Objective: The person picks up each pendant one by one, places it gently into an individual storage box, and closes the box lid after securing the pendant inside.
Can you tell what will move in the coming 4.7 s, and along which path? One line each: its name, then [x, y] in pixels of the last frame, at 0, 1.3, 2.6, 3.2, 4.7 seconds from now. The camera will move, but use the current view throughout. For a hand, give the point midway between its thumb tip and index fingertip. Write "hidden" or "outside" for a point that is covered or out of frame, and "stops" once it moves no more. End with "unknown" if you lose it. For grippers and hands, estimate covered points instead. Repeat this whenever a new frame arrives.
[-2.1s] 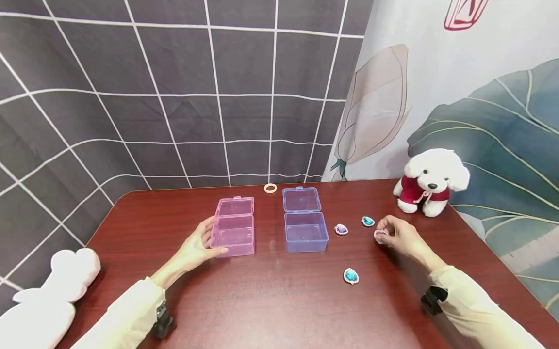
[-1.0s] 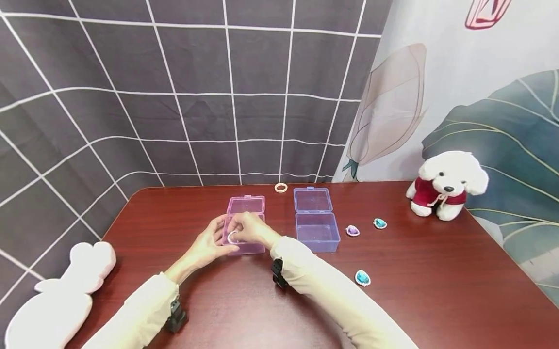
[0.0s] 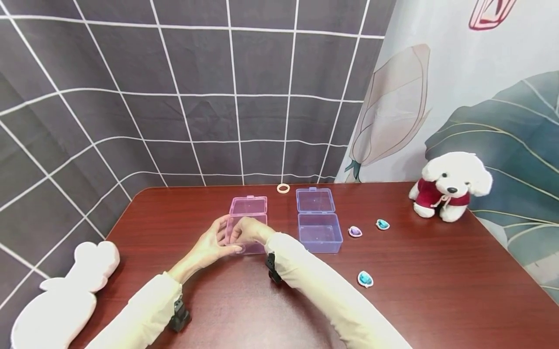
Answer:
purple gem pendant: [355, 232] [355, 231] [238, 224] [235, 233] [239, 233]
left hand: [239, 233] [239, 234] [238, 233] [238, 233] [303, 231]
right hand: [236, 248] [359, 232] [242, 226] [240, 232] [368, 209]

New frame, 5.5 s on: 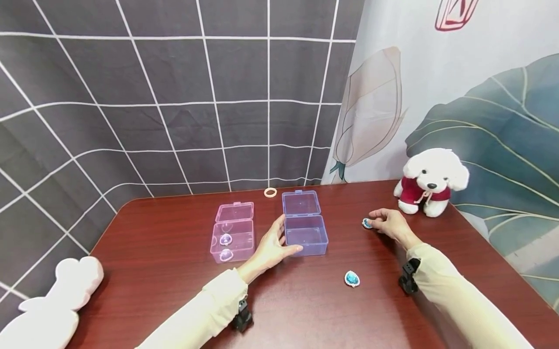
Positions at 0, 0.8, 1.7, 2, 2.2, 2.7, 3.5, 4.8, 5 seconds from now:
turquoise gem pendant: [368, 223] [355, 222] [294, 241] [291, 246] stops
turquoise gem pendant: [352, 279] [352, 279] [352, 279] [352, 279] [352, 279] [352, 279] [350, 279] [296, 231] [294, 232]
right hand: [373, 221] [362, 221] [301, 241] [298, 246] [298, 246] [301, 234] [354, 281] [301, 229] [299, 230]

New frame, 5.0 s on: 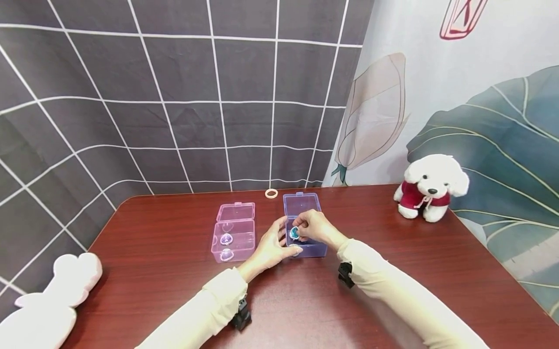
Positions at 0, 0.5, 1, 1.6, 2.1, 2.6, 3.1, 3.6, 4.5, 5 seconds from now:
left hand: [297, 233] [297, 234] [297, 233] [298, 234] [298, 233] [295, 228] [295, 228] [252, 213] [223, 239] [225, 240]
right hand: [301, 232] [299, 234] [305, 226] [324, 204] [327, 217] [326, 229] [327, 229] [313, 198] [259, 208] [254, 206]

